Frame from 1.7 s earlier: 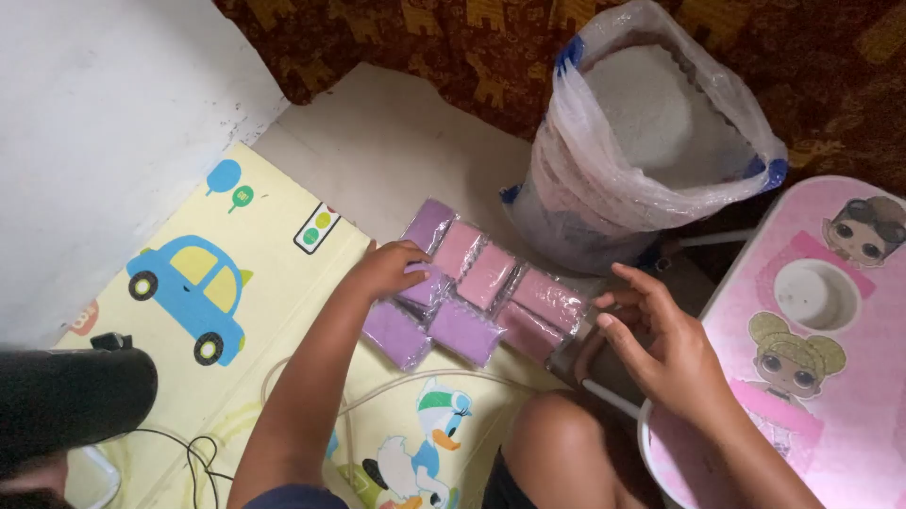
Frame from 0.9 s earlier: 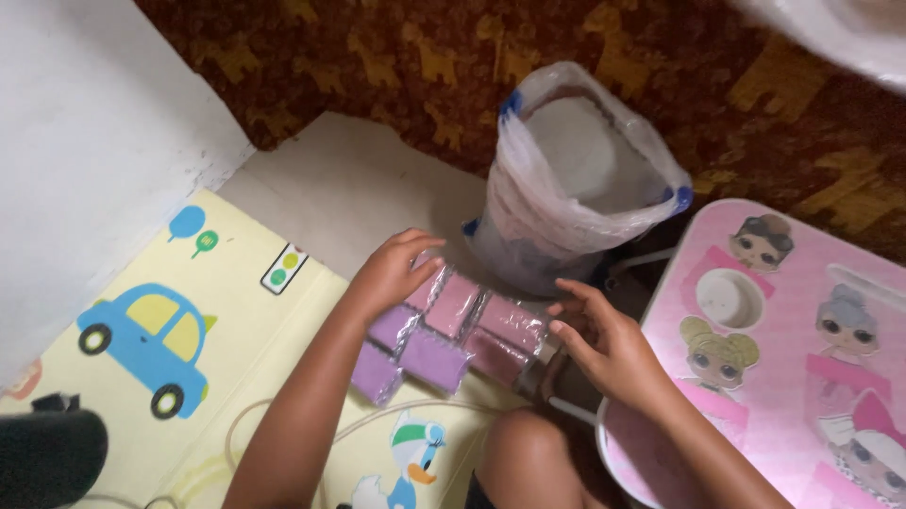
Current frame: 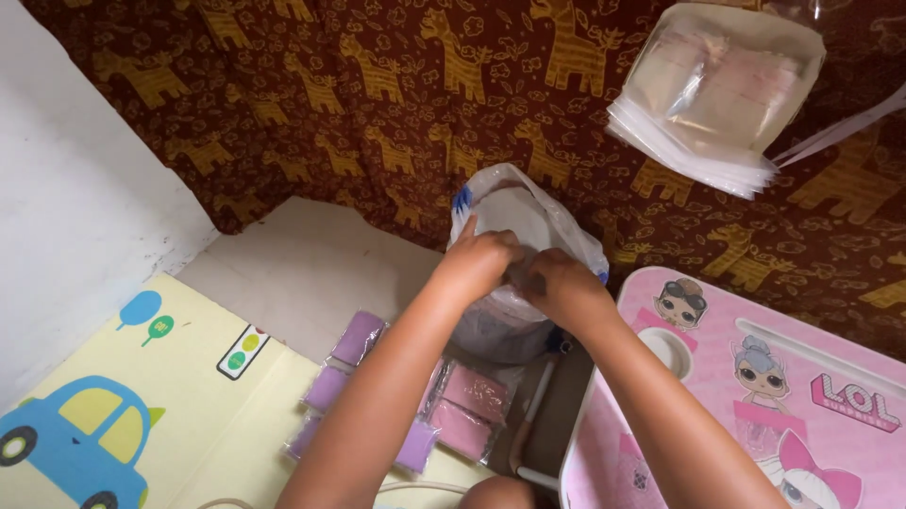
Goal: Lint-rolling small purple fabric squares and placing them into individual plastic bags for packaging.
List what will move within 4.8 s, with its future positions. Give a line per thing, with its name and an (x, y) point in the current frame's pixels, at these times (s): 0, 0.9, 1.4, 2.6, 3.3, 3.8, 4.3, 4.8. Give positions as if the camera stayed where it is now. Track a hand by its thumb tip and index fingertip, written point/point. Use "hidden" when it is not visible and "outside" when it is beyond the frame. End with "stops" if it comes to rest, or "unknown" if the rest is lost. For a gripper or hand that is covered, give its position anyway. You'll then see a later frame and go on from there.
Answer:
grey and purple fabric square with zigzag edges: (512, 223) (521, 220) (565, 235) outside outside outside stops
left hand: (502, 281)/(515, 264) (514, 242)/(518, 239) (543, 244)/(572, 224) outside outside/(794, 467) outside/(796, 462) outside/(793, 462) outside/(786, 457)
right hand: (523, 291)/(532, 277) (535, 274)/(550, 236) (591, 236)/(587, 217) outside outside outside outside outside

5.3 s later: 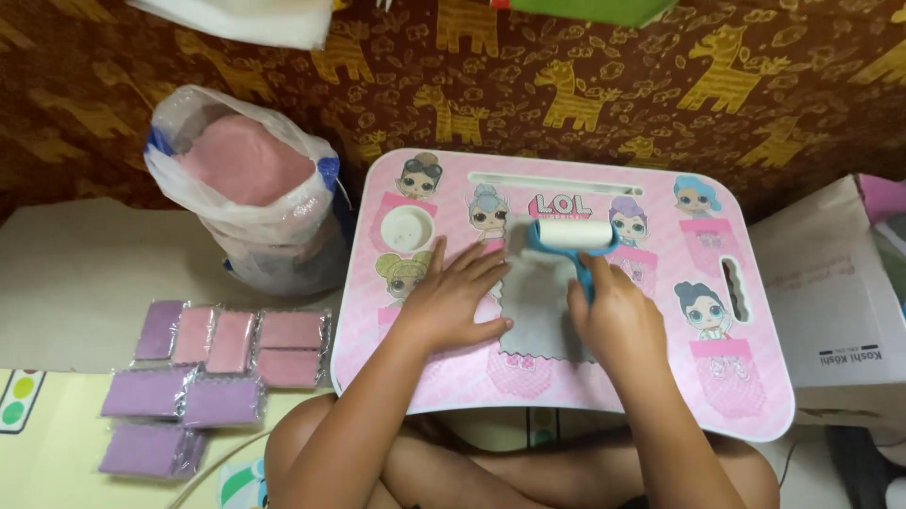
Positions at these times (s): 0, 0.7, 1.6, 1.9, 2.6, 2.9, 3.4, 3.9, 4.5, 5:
blue-handled lint roller: (576, 252) (589, 351) (570, 324) (537, 242) (537, 295) (548, 382) (556, 386) (575, 266) (577, 270) (597, 373)
left hand: (509, 327)/(508, 270) (507, 327)/(509, 270) (505, 321)/(497, 241) (509, 319)/(495, 233) (479, 280)/(490, 241) (483, 286)/(498, 261) (497, 295)/(499, 260) stops
right hand: (575, 287)/(581, 263) (591, 417)/(599, 358) (580, 382)/(583, 334) (536, 285)/(539, 250) (533, 349)/(541, 303) (548, 446)/(552, 389) (562, 453)/(566, 391) (573, 313)/(578, 279) (578, 318)/(580, 283) (613, 439)/(614, 377)

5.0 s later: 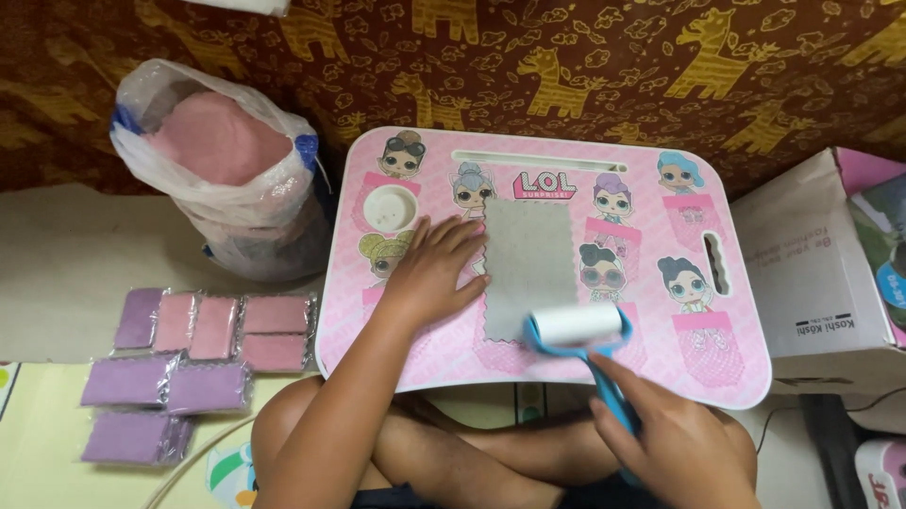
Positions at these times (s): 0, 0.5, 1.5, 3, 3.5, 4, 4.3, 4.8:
blue-handled lint roller: (583, 346) (517, 207) (571, 312) (526, 311) (614, 327) (560, 250) (509, 219) (606, 251)
left hand: (487, 279)/(487, 238) (475, 274)/(477, 217) (488, 280)/(485, 236) (468, 262)/(490, 241) (466, 262)/(490, 241) (486, 291)/(476, 216) (486, 295)/(471, 210) (490, 297)/(486, 240)
right hand: (599, 410)/(600, 351) (516, 251)/(519, 212) (570, 367)/(579, 327) (592, 324)/(548, 309) (692, 352)/(643, 330) (617, 280)/(584, 250) (555, 249)/(528, 223) (649, 292)/(635, 257)

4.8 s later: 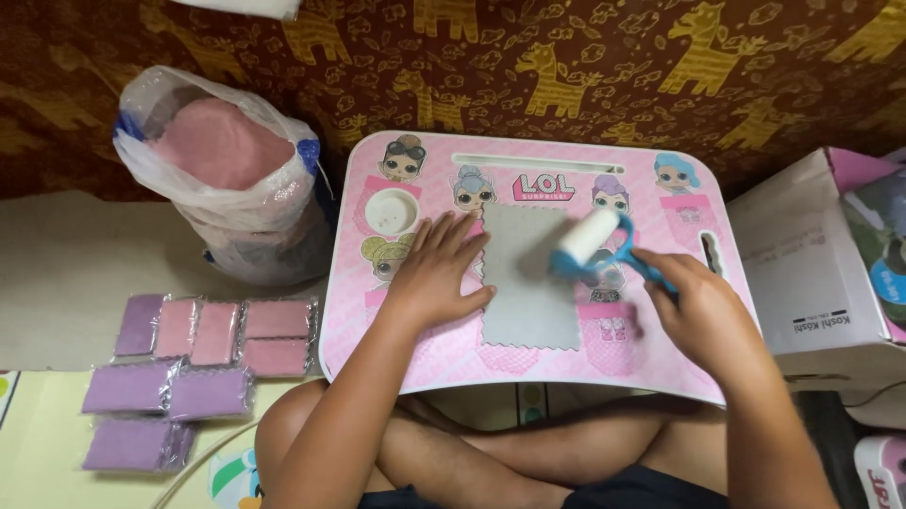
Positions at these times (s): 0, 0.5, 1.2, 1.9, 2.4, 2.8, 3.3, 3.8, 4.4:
grey and purple fabric square with zigzag edges: (528, 277) (528, 277) (528, 277) (528, 277) (528, 277) (532, 283) (530, 284) (538, 293) (536, 275)
blue-handled lint roller: (604, 247) (623, 206) stops
left hand: (491, 294)/(486, 238) (490, 296)/(484, 238) (487, 297)/(482, 239) (483, 356)/(474, 349) (466, 346)/(472, 349) (486, 337)/(473, 339) (485, 336)/(474, 338) (487, 351)/(486, 346) (486, 263)/(494, 249)
right hand: (647, 287)/(633, 253) (616, 248)/(630, 220) (570, 358)/(569, 330) (568, 360)/(567, 348) (568, 359)/(566, 348) (560, 364)/(564, 333) (568, 353)/(567, 347) (578, 358)/(578, 350) (581, 263)/(577, 240)

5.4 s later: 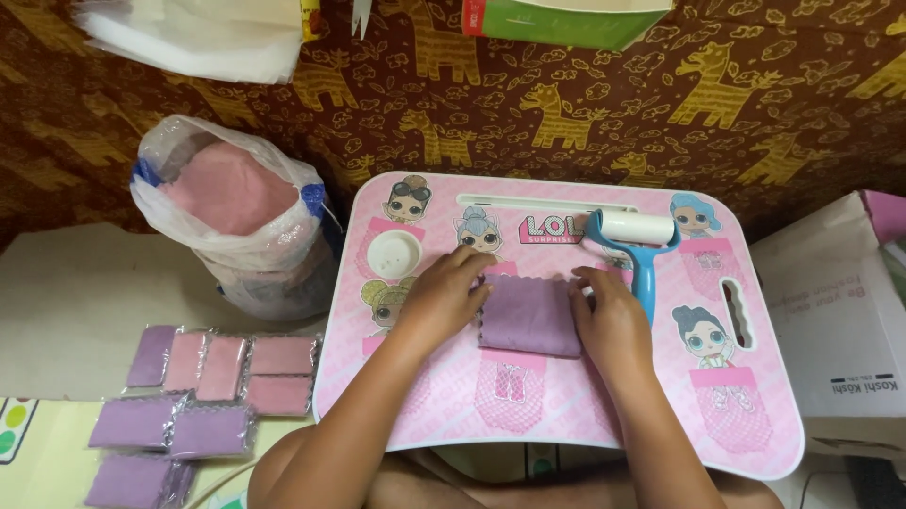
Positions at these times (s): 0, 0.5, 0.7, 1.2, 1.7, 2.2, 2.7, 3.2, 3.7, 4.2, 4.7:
blue-handled lint roller: (638, 247) (636, 248) (628, 243) (548, 312) (607, 319) (505, 319) (551, 308) (578, 312) (597, 306) (536, 298) (611, 304)
left hand: (485, 291)/(495, 269) (475, 297)/(496, 287) (476, 299)/(494, 283) (471, 289)/(495, 273) (470, 282)/(494, 269) (458, 271)/(488, 252) (459, 274)/(487, 250) (489, 305)/(497, 283) (475, 276)/(491, 271) (475, 274)/(488, 270) (479, 278)/(490, 288)
right hand: (576, 294)/(576, 276) (619, 293)/(647, 268) (643, 294)/(660, 262) (614, 339)/(581, 311) (683, 351)/(646, 330) (564, 337)/(535, 319) (611, 334)/(582, 311) (647, 337)/(612, 316) (663, 326)/(632, 306) (601, 320)/(564, 297) (679, 325)/(650, 305)

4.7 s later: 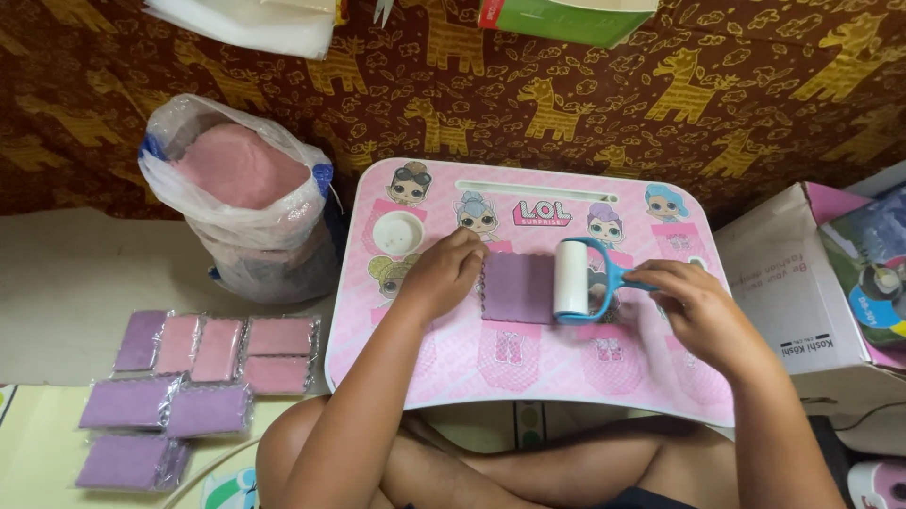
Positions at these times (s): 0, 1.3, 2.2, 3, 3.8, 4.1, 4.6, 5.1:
grey and purple fabric square with zigzag edges: (522, 288) (522, 288) (522, 288) (528, 291) (528, 303) (528, 302) (526, 301) (532, 308)
blue-handled lint roller: (593, 280) (510, 277) (618, 236) stops
left hand: (476, 254)/(484, 264) (468, 249)/(480, 241) (487, 272)/(491, 265) (474, 279)/(490, 267) (481, 343)/(477, 338) (479, 329)/(474, 332) (490, 330)/(477, 330) (502, 333)/(506, 323)
right hand: (653, 294)/(628, 277) (563, 286)/(535, 273) (631, 281)/(636, 248) (553, 322)/(554, 296) (537, 352)/(543, 339) (534, 354)/(542, 340) (536, 348)/(541, 332) (563, 333)/(556, 327)

